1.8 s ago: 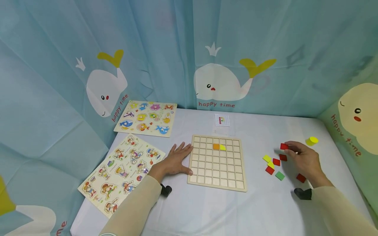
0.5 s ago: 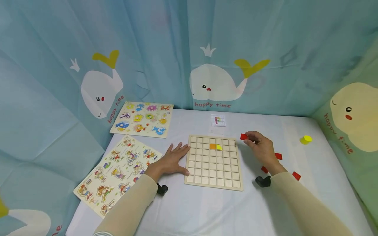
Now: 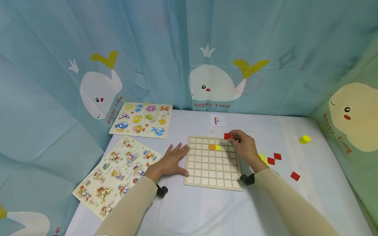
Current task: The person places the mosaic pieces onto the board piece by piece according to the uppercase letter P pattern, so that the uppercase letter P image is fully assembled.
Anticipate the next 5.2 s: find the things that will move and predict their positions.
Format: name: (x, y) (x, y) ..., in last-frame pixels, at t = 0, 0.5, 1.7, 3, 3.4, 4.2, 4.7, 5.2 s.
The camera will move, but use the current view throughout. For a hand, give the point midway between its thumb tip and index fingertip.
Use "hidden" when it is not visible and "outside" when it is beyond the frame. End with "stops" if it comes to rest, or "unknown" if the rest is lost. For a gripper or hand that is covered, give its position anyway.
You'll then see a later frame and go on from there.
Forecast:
red square mosaic tile: (227, 136) (218, 138) (208, 142) (205, 146) stops
right hand: (237, 137) (226, 139) (217, 142) (213, 147) stops

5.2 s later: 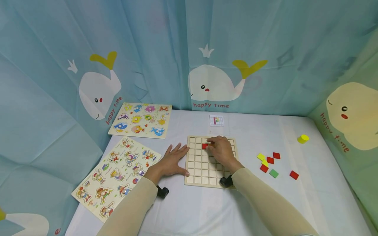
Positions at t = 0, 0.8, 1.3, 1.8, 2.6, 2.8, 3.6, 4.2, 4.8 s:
right hand: (214, 145) (216, 142) (223, 140) (237, 140) (263, 140) (270, 142) (285, 151) (284, 153) (284, 154)

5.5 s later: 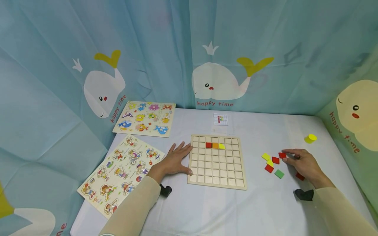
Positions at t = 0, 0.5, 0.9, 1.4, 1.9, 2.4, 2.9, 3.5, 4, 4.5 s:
red square mosaic tile: (282, 155) (283, 155) (283, 153) (285, 149) (277, 144) (266, 139) (251, 136) (233, 139) (218, 143) (212, 147)
right hand: (292, 155) (293, 156) (293, 154) (294, 150) (287, 144) (275, 139) (261, 136) (242, 140) (227, 144) (221, 147)

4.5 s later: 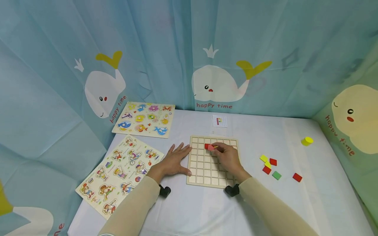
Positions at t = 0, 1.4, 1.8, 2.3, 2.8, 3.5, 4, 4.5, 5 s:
right hand: (220, 148) (216, 152) (216, 152) (216, 152) (216, 152) (216, 151) (217, 150) (222, 147) (231, 146)

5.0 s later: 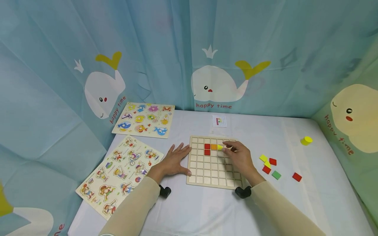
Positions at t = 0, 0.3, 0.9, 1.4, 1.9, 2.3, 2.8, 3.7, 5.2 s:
red square mosaic tile: (297, 177) (297, 177) (297, 177) (297, 177) (297, 175) (295, 171) (282, 157) (279, 154) (276, 147)
right hand: (231, 146) (242, 148) (275, 156) (297, 171) (305, 175) (303, 172) (289, 159) (289, 155) (287, 147)

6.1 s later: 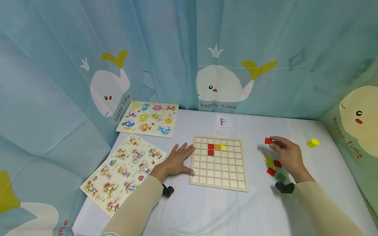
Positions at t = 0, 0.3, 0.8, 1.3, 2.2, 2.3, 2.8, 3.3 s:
red square mosaic tile: (269, 140) (265, 139) (258, 139) (250, 139) (235, 143) (232, 144) (221, 148) (215, 153)
right hand: (278, 141) (274, 139) (267, 139) (259, 139) (245, 143) (242, 144) (230, 149) (224, 153)

